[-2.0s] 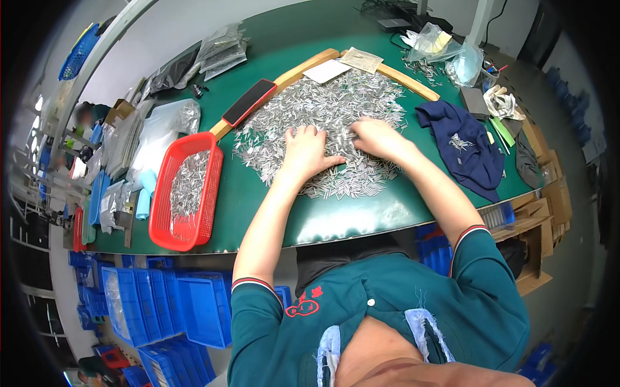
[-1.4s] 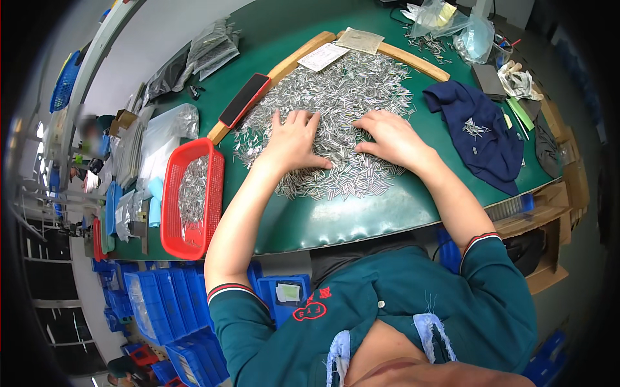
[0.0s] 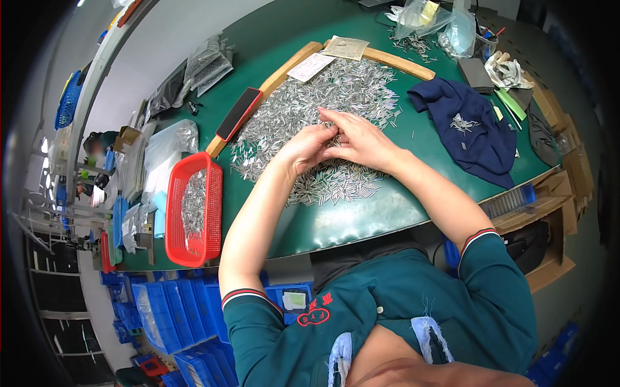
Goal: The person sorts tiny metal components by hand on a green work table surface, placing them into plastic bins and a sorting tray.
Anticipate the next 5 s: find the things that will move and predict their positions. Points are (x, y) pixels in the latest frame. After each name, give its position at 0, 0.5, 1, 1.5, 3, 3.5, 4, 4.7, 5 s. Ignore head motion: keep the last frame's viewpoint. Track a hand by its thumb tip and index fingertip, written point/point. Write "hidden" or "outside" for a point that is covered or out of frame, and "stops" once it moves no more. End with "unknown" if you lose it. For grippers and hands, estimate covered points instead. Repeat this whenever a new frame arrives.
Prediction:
bunch of small metal pins: (331, 134) (332, 135) (332, 137) (308, 142) (319, 144) (319, 145) (330, 147) (337, 143) (337, 143)
left hand: (339, 125)/(346, 130) (344, 126)/(351, 130) (330, 132)/(342, 136) (314, 138)/(321, 132) (325, 142)/(330, 133) (327, 143)/(331, 132) (337, 150)/(337, 133) (332, 152)/(333, 133) (330, 154)/(332, 132)
right hand: (329, 150)/(322, 110) (333, 142)/(317, 114) (330, 148)/(319, 116) (336, 133)/(333, 132) (335, 143)/(333, 139) (334, 145)/(333, 140) (335, 135)/(338, 146) (342, 133)/(336, 147) (342, 133)/(337, 145)

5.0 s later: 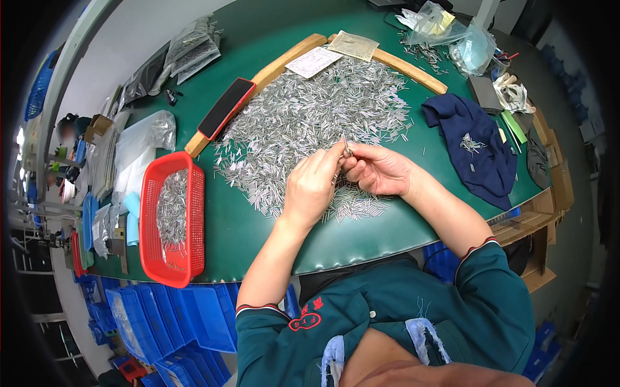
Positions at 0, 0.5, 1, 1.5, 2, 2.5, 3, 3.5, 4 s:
bunch of small metal pins: (344, 154) (349, 162) (341, 163) (343, 150) (345, 146) (325, 159) (335, 162) (343, 150) (347, 145)
left hand: (335, 164)/(341, 141) (336, 158)/(340, 141) (342, 157)/(346, 133) (334, 153)/(341, 132) (328, 150)/(336, 135) (335, 156)/(335, 137) (336, 165)/(335, 134) (339, 159)/(342, 147) (327, 148)/(339, 137)
right hand: (350, 143)/(344, 156) (352, 141)/(339, 152) (341, 151)/(339, 157) (348, 141)/(346, 156) (351, 139)/(344, 151) (339, 154)/(335, 156) (338, 164)/(342, 156) (347, 141)/(343, 150) (352, 138)/(348, 146)

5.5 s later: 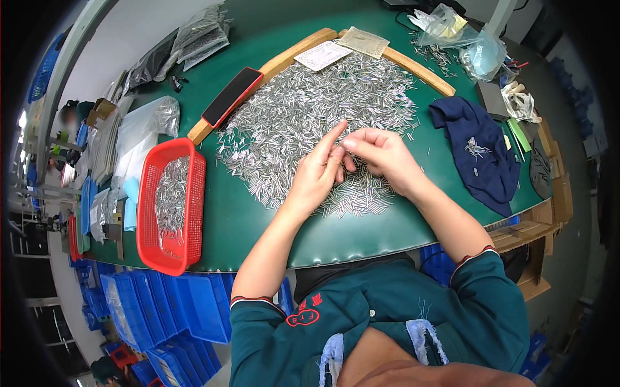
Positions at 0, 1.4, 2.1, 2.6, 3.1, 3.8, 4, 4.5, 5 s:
bunch of small metal pins: (341, 146) (368, 151) (337, 157) (362, 131) hidden hidden hidden hidden hidden
bunch of small metal pins: hidden hidden hidden hidden (325, 144) (337, 142) (336, 141) (341, 150) (350, 146)
left hand: (342, 150)/(344, 122) (348, 159)/(333, 120) (344, 167)/(324, 116) (327, 165)/(305, 129) (327, 149)/(327, 140) (339, 146)/(343, 132) (339, 146)/(343, 131) (341, 151)/(343, 134) (336, 158)/(345, 136)
right hand: (352, 141)/(347, 149) (365, 119)/(356, 126) (342, 157)/(338, 159) (369, 125)/(365, 132) (358, 129)/(353, 137) (353, 137)/(343, 143) (354, 138)/(342, 143) (346, 151)/(347, 146) (354, 134)/(353, 146)

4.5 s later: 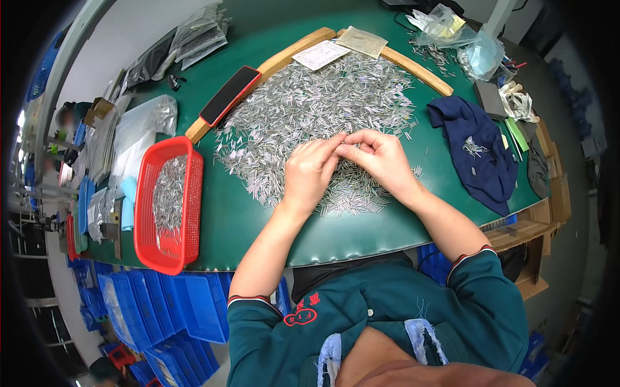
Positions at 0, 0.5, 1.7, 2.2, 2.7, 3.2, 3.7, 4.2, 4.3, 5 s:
bunch of small metal pins: hidden hidden (359, 161) (359, 148) (359, 135) (359, 122) (360, 123) hidden hidden hidden
left hand: (338, 150)/(340, 133) (333, 157)/(342, 135) (333, 157)/(346, 130) (342, 152)/(333, 115) (347, 164)/(328, 114) (326, 161)/(320, 145) (329, 145)/(328, 138) (324, 141)/(325, 133) (329, 144)/(329, 135) (335, 146)/(336, 132)
right hand: (343, 150)/(344, 145) (351, 133)/(350, 145) (354, 127)/(342, 145) (349, 136)/(341, 142) (355, 130)/(351, 141) (363, 121)/(361, 127) (364, 121)/(361, 128) (356, 131)/(348, 138) (351, 137)/(344, 144) (346, 141)/(337, 139)

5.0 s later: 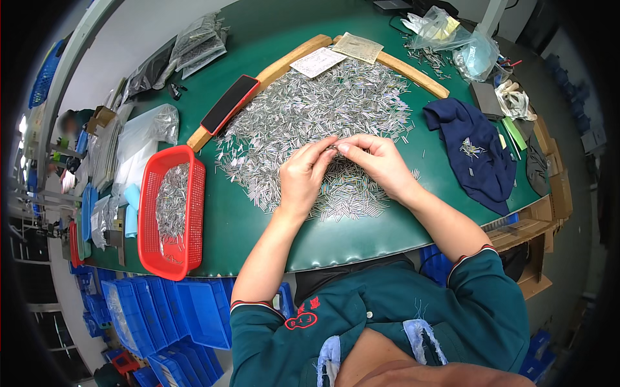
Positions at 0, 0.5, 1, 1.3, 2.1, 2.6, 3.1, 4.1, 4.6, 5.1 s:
bunch of small metal pins: hidden hidden hidden hidden (367, 155) (369, 156) hidden hidden (377, 142) hidden
bunch of small metal pins: (332, 147) (330, 146) (339, 147) (343, 148) (320, 146) (320, 144) (328, 153) hidden hidden hidden
left hand: (333, 153)/(333, 138) (332, 151)/(332, 135) (338, 158)/(339, 140) (339, 158)/(339, 137) (318, 145)/(329, 138) (316, 143)/(328, 133) (331, 154)/(342, 133) (331, 153)/(348, 136) (343, 172)/(322, 136) (334, 155)/(331, 145)
right hand: (343, 147)/(334, 146) (343, 149)/(334, 146) (340, 150)/(339, 152) (349, 139)/(345, 148) (357, 135)/(354, 144) (355, 130)/(350, 145) (341, 148)/(334, 154) (339, 151)/(333, 158) (378, 110)/(369, 121) (383, 106)/(373, 120)

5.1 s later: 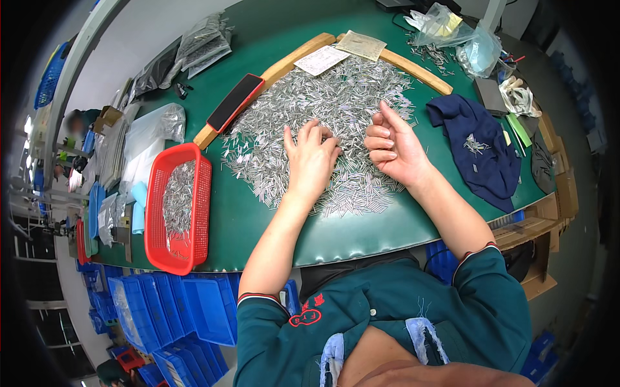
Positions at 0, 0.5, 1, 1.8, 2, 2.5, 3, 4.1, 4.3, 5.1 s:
bunch of small metal pins: hidden hidden hidden hidden hidden hidden hidden hidden (365, 158) (379, 147)
bunch of small metal pins: hidden (336, 140) (339, 141) (334, 141) (333, 141) (333, 141) hidden (346, 143) (350, 145) (333, 140)
left hand: (339, 152)/(335, 142) (334, 146)/(334, 138) (335, 148)/(337, 138) (337, 147)/(339, 133) (337, 147)/(339, 132) (336, 146)/(339, 133) (344, 155)/(345, 134) (338, 151)/(342, 138) (339, 151)/(344, 138) (329, 142)/(337, 135)
right hand: (385, 103)/(376, 117) (350, 135)/(347, 144) (346, 135)/(347, 144) (350, 139)/(341, 142) (349, 141)/(341, 143) (349, 143)/(341, 144) (345, 143)/(345, 146) (351, 136)/(349, 147) (352, 129)/(347, 150) (371, 113)/(377, 137)

